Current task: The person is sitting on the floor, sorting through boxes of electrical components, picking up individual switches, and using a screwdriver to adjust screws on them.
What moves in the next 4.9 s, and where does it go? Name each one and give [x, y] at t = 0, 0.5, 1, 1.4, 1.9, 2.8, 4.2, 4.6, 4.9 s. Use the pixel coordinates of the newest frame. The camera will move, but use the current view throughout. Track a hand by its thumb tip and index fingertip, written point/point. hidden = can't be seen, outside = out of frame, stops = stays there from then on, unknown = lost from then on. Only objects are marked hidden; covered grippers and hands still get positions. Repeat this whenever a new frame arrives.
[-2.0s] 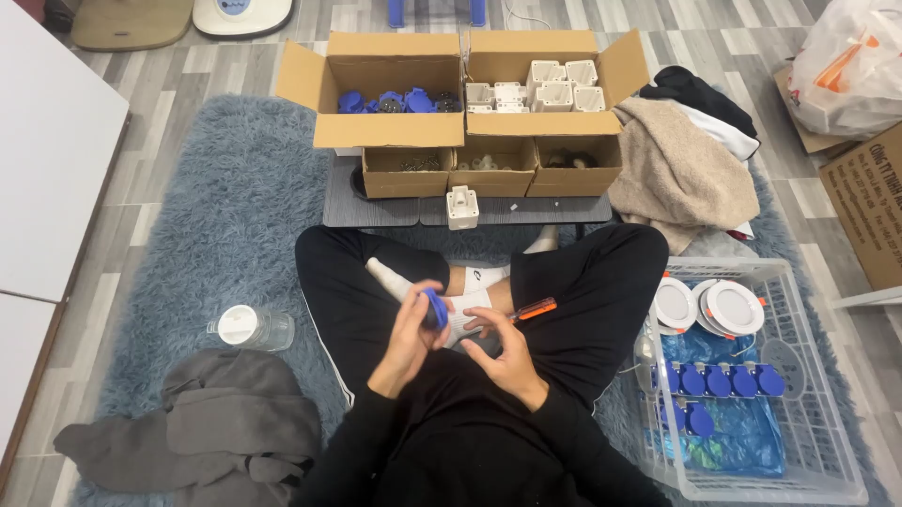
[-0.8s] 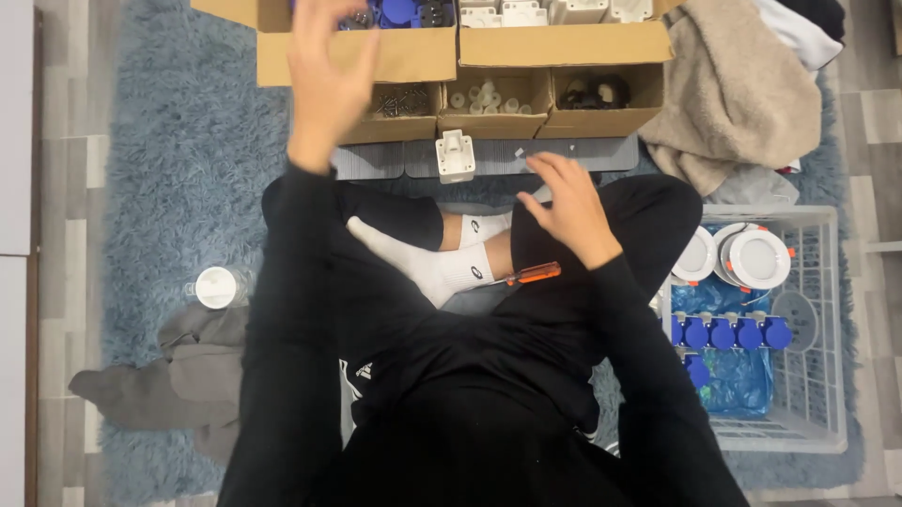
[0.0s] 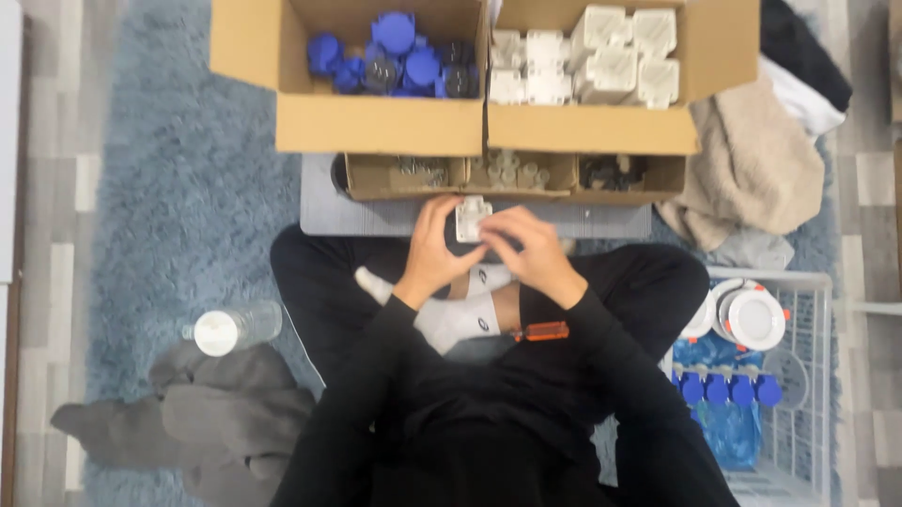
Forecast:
white plastic socket housing: [472, 220] [470, 220] [466, 222] [466, 222] [467, 221] [466, 224] [468, 230] [475, 238] [478, 241]
left hand: [486, 246]/[462, 198] [487, 247]/[465, 204] [488, 252]/[463, 207] [489, 252]/[462, 206] [488, 250]/[462, 207] [489, 252]/[461, 209] [490, 252]/[462, 214] [484, 262]/[460, 219] [484, 269]/[469, 217]
right hand: [487, 234]/[482, 232] [468, 241]/[460, 237] [467, 244]/[462, 242] [469, 243]/[461, 240] [469, 243]/[461, 242] [466, 243]/[457, 241] [470, 248]/[465, 243] [492, 238]/[488, 232] [496, 232]/[490, 228]

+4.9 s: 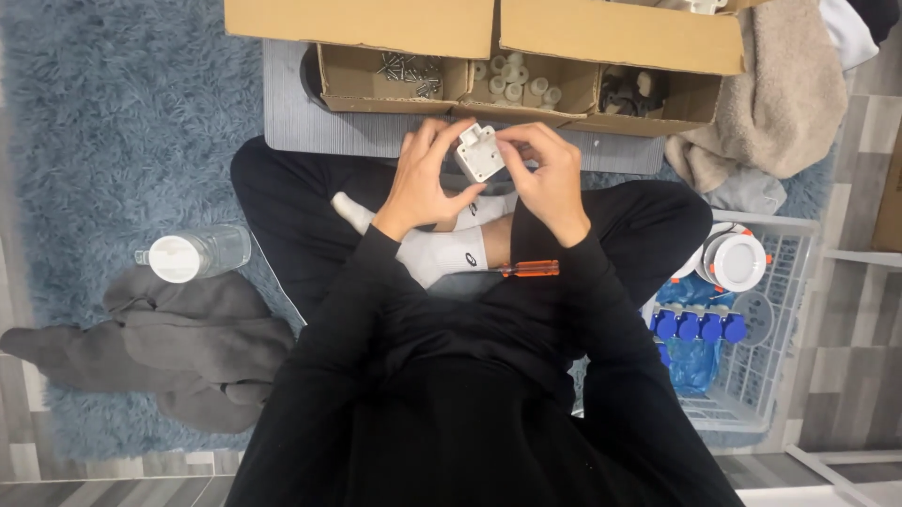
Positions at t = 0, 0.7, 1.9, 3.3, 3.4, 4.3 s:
left hand: [485, 187]/[471, 122] [484, 181]/[457, 150] [484, 188]/[472, 139] [490, 187]/[488, 133] stops
right hand: [504, 142]/[497, 136] [504, 150]/[497, 144] [482, 146]/[476, 143] [502, 147]/[496, 144] [499, 144]/[492, 142] [498, 139]/[488, 136]

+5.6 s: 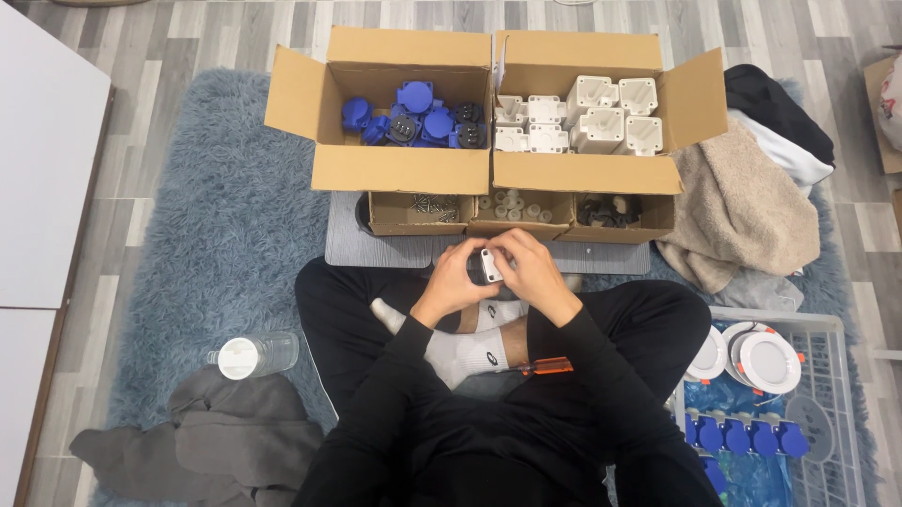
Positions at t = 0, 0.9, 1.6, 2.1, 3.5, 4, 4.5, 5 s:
right hand: [496, 253]/[489, 249] [496, 251]/[489, 249] [496, 250]/[490, 249] [497, 248]/[489, 247] [495, 250]/[490, 247] [498, 251]/[490, 249] [498, 253]/[490, 250] [526, 266]/[520, 265]

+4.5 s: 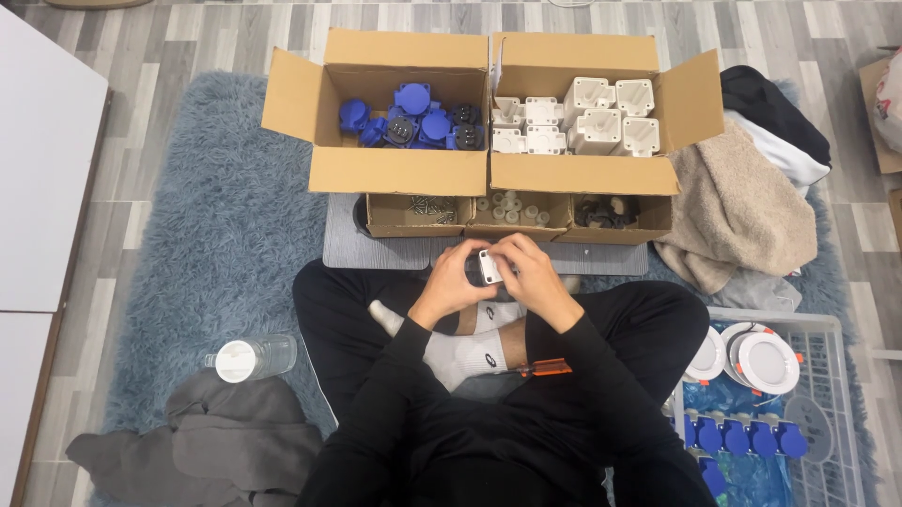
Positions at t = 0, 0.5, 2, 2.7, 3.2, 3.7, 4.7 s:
right hand: [497, 256]/[489, 253] [525, 269]/[519, 268] [513, 274]/[507, 273] stops

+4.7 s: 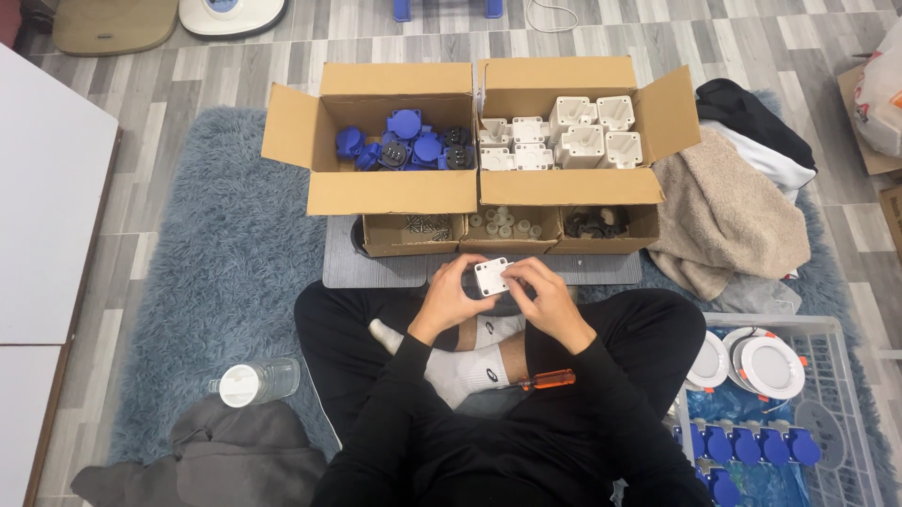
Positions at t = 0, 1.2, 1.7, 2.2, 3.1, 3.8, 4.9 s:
white plastic socket housing: [492, 276] [470, 291] [490, 301] [493, 304] [482, 318] stops
left hand: [494, 302]/[485, 262] [467, 296]/[465, 269] [496, 324]/[484, 280] [497, 330]/[484, 278] [474, 326]/[476, 295] stops
right hand: [510, 281]/[502, 279] [516, 275]/[514, 269] [495, 311]/[492, 280] [497, 310]/[494, 275] [485, 338]/[483, 303] [487, 338]/[491, 291] [484, 338]/[484, 301]

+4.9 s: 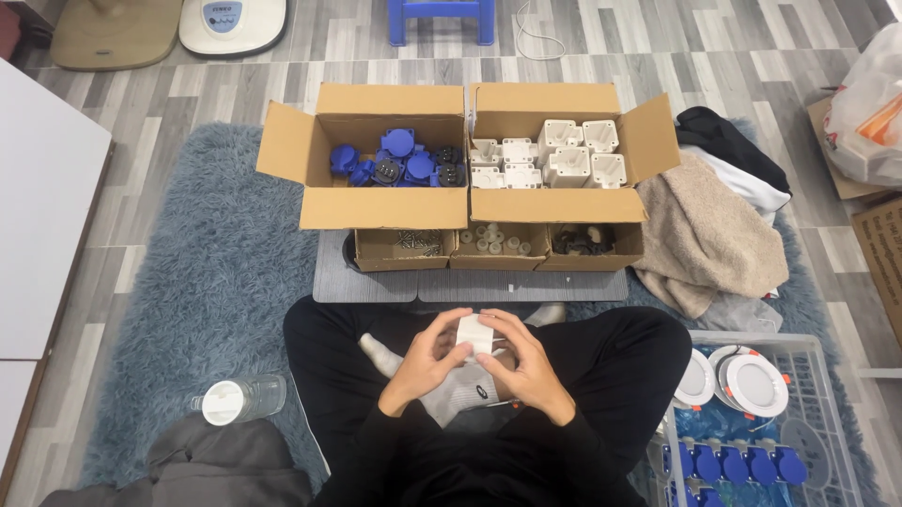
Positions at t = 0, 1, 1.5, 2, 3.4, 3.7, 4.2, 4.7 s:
left hand: [472, 349]/[471, 313] [470, 354]/[471, 313] [468, 354]/[473, 314] [476, 365]/[477, 315] [474, 364]/[472, 314] [466, 348]/[472, 312] [467, 355]/[473, 314] [460, 366]/[455, 309]
right hand: [477, 357]/[478, 319] [483, 367]/[477, 338] [484, 362]/[481, 327] [487, 354]/[488, 311] [485, 355]/[489, 308] [479, 365]/[477, 327] [486, 361]/[482, 317] outside/[540, 500]

